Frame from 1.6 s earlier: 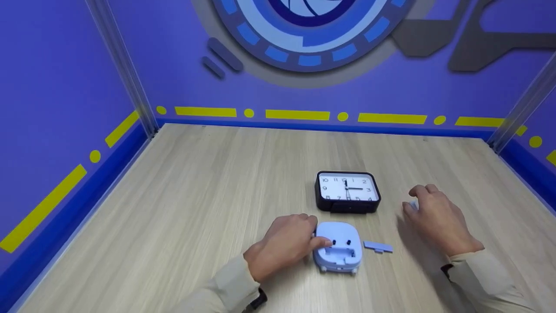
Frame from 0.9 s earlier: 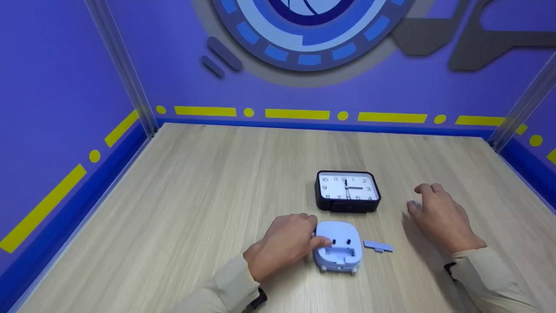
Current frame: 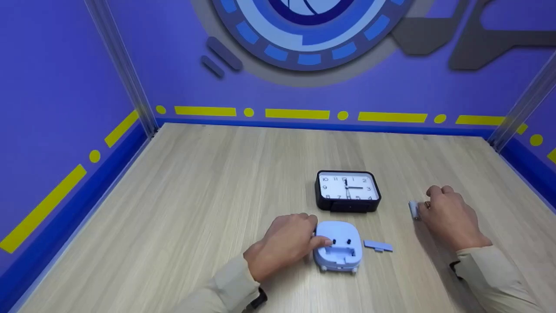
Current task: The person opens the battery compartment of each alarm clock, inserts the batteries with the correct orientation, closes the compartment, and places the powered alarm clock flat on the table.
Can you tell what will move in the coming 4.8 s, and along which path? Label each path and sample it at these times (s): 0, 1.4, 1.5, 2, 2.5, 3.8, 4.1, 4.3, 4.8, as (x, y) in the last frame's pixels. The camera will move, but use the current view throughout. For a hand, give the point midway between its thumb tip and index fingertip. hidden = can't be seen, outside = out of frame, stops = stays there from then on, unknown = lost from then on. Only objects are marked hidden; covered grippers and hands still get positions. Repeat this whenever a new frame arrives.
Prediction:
black and gold battery: hidden (427, 207) (427, 207) (428, 209) (428, 208) (404, 202) (401, 203) (398, 205) (389, 210)
right hand: (428, 204) (436, 215) (437, 216) (438, 219) (436, 217) (407, 211) (403, 211) (400, 212) (391, 215)

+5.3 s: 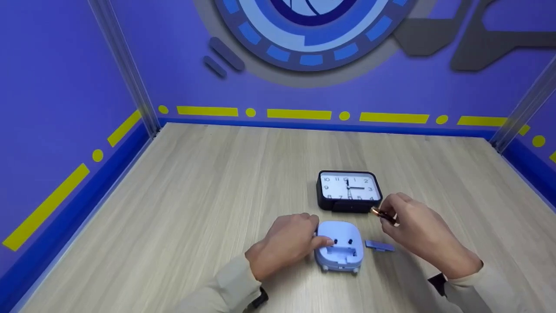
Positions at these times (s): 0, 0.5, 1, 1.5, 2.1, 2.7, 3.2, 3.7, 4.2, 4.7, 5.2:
black and gold battery: (384, 216) (378, 221) (372, 225) (367, 230) (358, 244) (352, 250) (348, 251) (348, 251) (347, 251) (343, 251) (342, 250)
right hand: (385, 221) (380, 226) (373, 231) (367, 237) (359, 249) (353, 256) (352, 257) (354, 255) (360, 254) (355, 255) (354, 255)

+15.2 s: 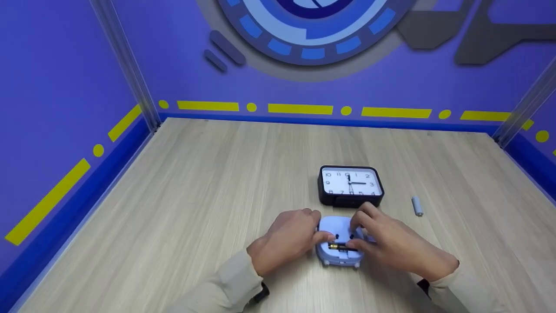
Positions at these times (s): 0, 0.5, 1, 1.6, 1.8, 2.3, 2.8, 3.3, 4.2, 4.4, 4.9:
right hand: (352, 240) (352, 238) (353, 237) (354, 237) (355, 236) (355, 237) (355, 237) (366, 238) (385, 250) stops

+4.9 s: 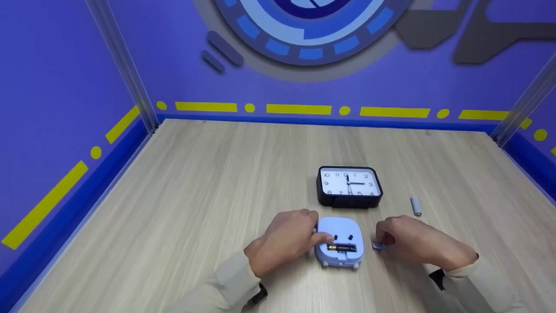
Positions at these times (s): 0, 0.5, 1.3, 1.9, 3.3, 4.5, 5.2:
light blue battery cover: (379, 245) (378, 243) (372, 231) (361, 230) (338, 253) (335, 248) (335, 247)
right hand: (383, 250) (383, 251) (378, 237) (370, 237) (353, 253) (348, 257) (345, 254)

